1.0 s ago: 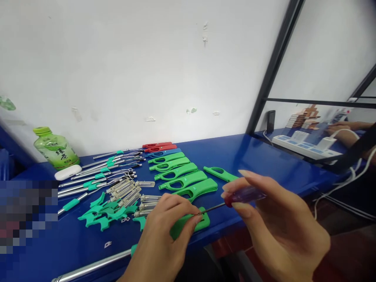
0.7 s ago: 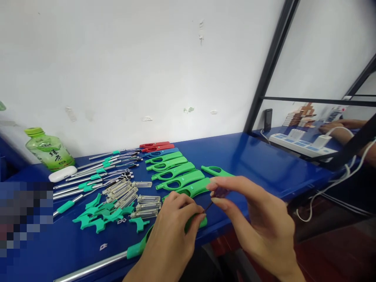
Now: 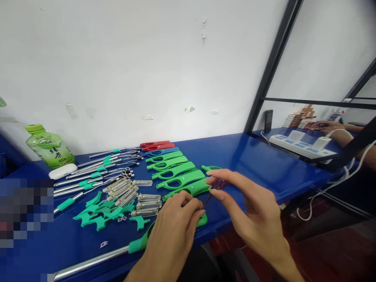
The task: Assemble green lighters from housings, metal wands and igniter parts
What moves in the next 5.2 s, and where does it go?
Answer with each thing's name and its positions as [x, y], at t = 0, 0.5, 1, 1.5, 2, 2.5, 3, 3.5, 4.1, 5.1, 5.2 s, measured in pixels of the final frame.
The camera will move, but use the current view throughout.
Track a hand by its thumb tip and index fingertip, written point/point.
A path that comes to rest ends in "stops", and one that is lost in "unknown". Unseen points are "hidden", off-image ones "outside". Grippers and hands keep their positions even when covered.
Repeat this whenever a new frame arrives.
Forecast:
small screwdriver with purple-red handle: [214, 189] [215, 187] [213, 188] [210, 191] [209, 192] [211, 192] [208, 193] [210, 194] [206, 195] [209, 193] [212, 191]
left hand: [197, 208]/[202, 214] [199, 209]/[201, 215] [198, 221]/[205, 214] [190, 225]/[202, 212] stops
right hand: [215, 189]/[206, 176] [217, 186]/[206, 168] [207, 188]/[202, 176] [200, 191]/[198, 178] [207, 189]/[199, 171] [211, 185]/[208, 171] [210, 188]/[198, 173] [211, 184]/[202, 171] [207, 190]/[190, 179] [208, 185]/[200, 176] [202, 190]/[200, 180]

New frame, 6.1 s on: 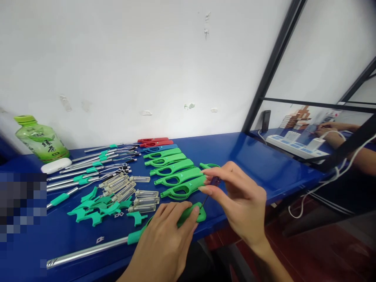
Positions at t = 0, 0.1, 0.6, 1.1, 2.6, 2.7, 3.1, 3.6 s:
assembled green lighter: [142, 233] [143, 233] [142, 232] [143, 233] [188, 162] [223, 141] [236, 154] [236, 156]
right hand: [200, 183]/[201, 169] [205, 183]/[198, 167] [200, 185]/[197, 173] [204, 184]/[199, 187] [223, 179]/[221, 180] [245, 160]/[243, 164] [255, 160]/[255, 168] [256, 159]/[258, 163]

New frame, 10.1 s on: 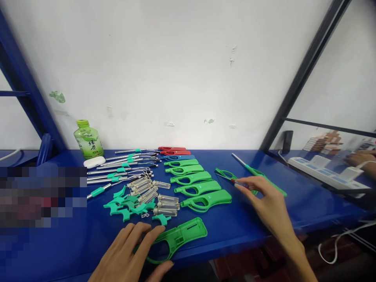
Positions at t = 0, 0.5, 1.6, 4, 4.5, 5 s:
small screwdriver with purple-red handle: [238, 183] [226, 180] stops
green lighter housing half: hidden [179, 236] [181, 238] [171, 242] stops
metal wand with teal collar: [98, 191] [98, 191] [94, 184] [130, 248] stops
right hand: [238, 183]/[238, 182] [224, 180]/[220, 179] [104, 177]/[103, 179] [167, 248]/[160, 243] [166, 246]/[154, 242] [168, 247]/[148, 246]

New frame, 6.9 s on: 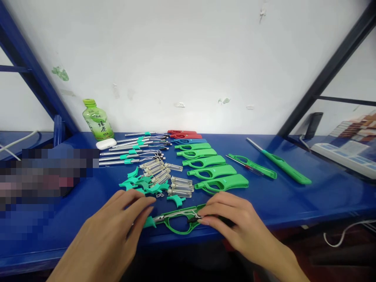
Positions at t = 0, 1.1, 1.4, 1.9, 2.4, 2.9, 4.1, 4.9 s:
teal plastic trigger: hidden [181, 219] [181, 219] [186, 218] stops
left hand: [152, 205]/[156, 201] [165, 217]/[168, 221] [165, 219]/[167, 220] [170, 220]/[174, 220] [157, 218]/[176, 213] [155, 219]/[176, 211] [160, 224]/[183, 213] [157, 228]/[184, 212]

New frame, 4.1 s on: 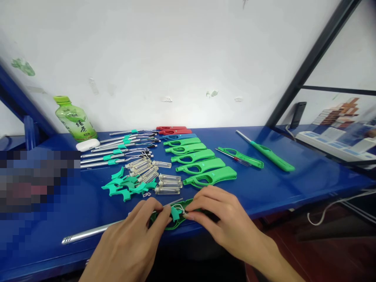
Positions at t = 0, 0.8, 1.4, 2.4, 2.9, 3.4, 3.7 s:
left hand: [145, 225]/[171, 211] [143, 229]/[172, 210] [159, 228]/[172, 211] unknown
right hand: [185, 213]/[186, 215] [187, 211]/[188, 217] [185, 209]/[188, 218] [179, 204]/[188, 213] [178, 206]/[177, 208] [173, 190]/[173, 191] [167, 195]/[171, 193]

